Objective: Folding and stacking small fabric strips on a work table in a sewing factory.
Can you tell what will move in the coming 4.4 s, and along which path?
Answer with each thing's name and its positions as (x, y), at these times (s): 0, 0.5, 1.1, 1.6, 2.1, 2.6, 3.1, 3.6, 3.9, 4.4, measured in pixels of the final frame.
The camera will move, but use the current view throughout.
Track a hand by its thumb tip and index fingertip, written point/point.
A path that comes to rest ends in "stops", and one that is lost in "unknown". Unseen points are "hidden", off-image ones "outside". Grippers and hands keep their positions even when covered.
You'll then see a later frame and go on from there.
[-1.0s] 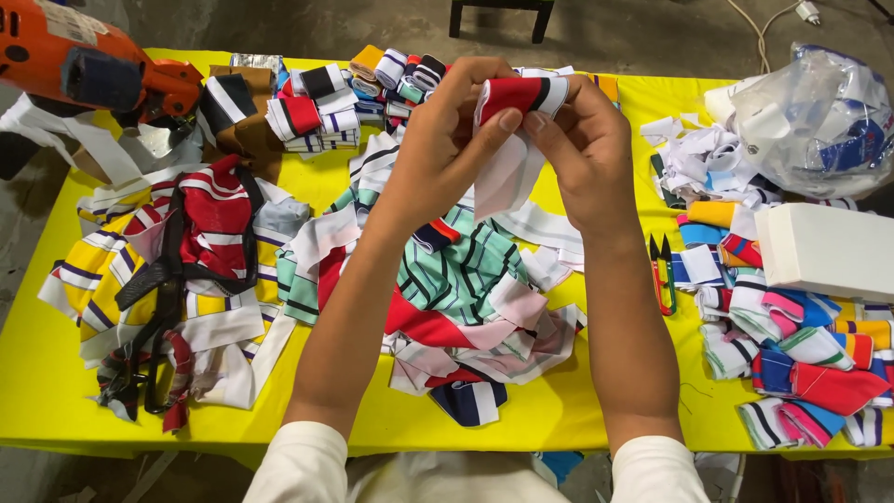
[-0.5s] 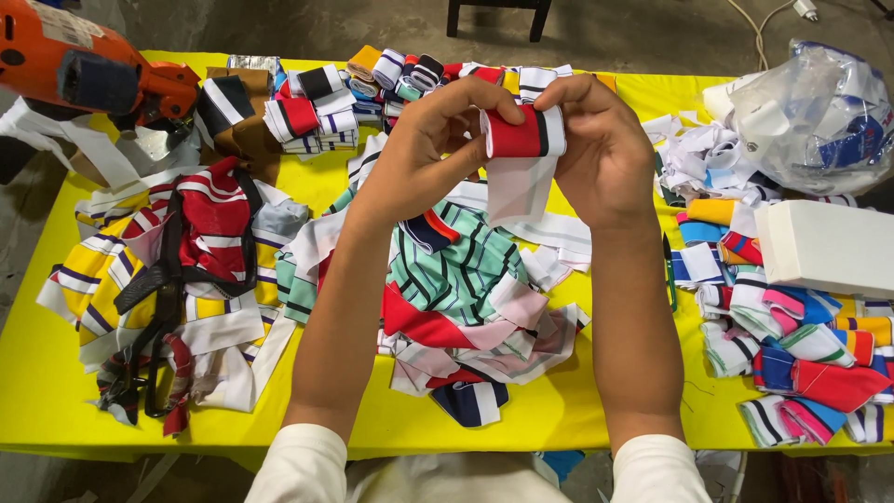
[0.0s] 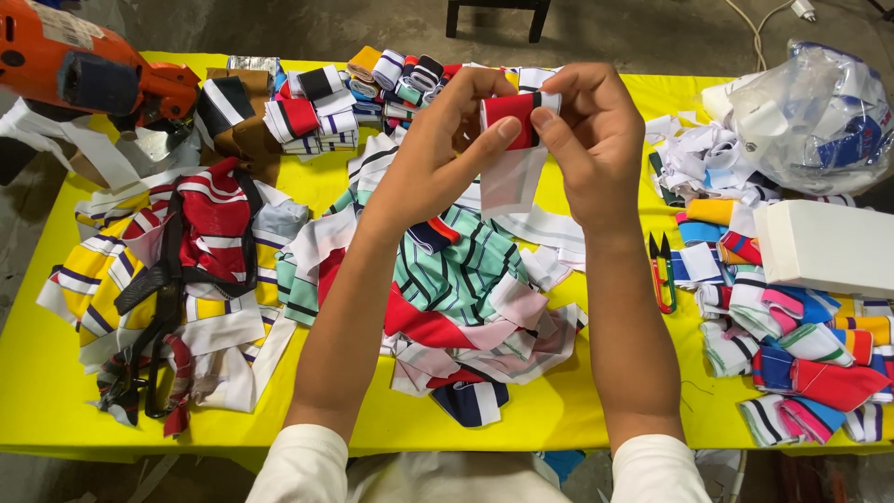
red, black and white striped fabric roll: (518, 122) (501, 111) (501, 110) (492, 107) (505, 101) (501, 130) (501, 133) (501, 120) (498, 112) (493, 117)
left hand: (511, 121)/(513, 102) (491, 104)/(491, 94) (491, 102)/(493, 95) (483, 95)/(482, 90) (505, 124)/(504, 101) (470, 129)/(502, 109) (458, 133)/(511, 113) (493, 113)/(495, 107) (489, 103)/(487, 105) (494, 102)/(490, 97)
right hand: (536, 112)/(550, 92) (531, 105)/(530, 79) (508, 119)/(514, 62) (512, 127)/(503, 98) (521, 116)/(518, 88) (550, 126)/(526, 104) (524, 126)/(526, 107) (523, 114)/(527, 86) (500, 124)/(497, 101) (494, 128)/(490, 111)

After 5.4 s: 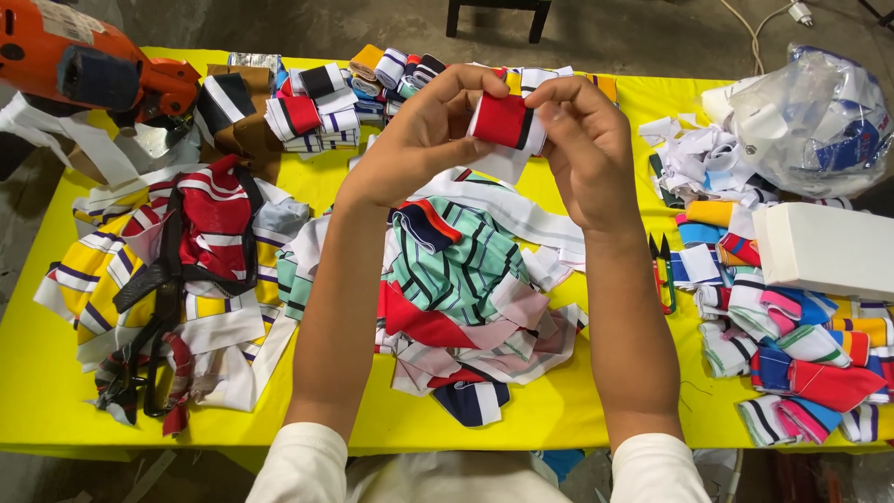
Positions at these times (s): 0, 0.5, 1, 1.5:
left hand: (491, 147)/(501, 98) (497, 119)/(504, 100) (498, 117)/(505, 96) (494, 98)/(495, 103)
right hand: (544, 107)/(533, 100) (528, 113)/(533, 86) (506, 130)/(520, 102) (511, 140)/(521, 102)

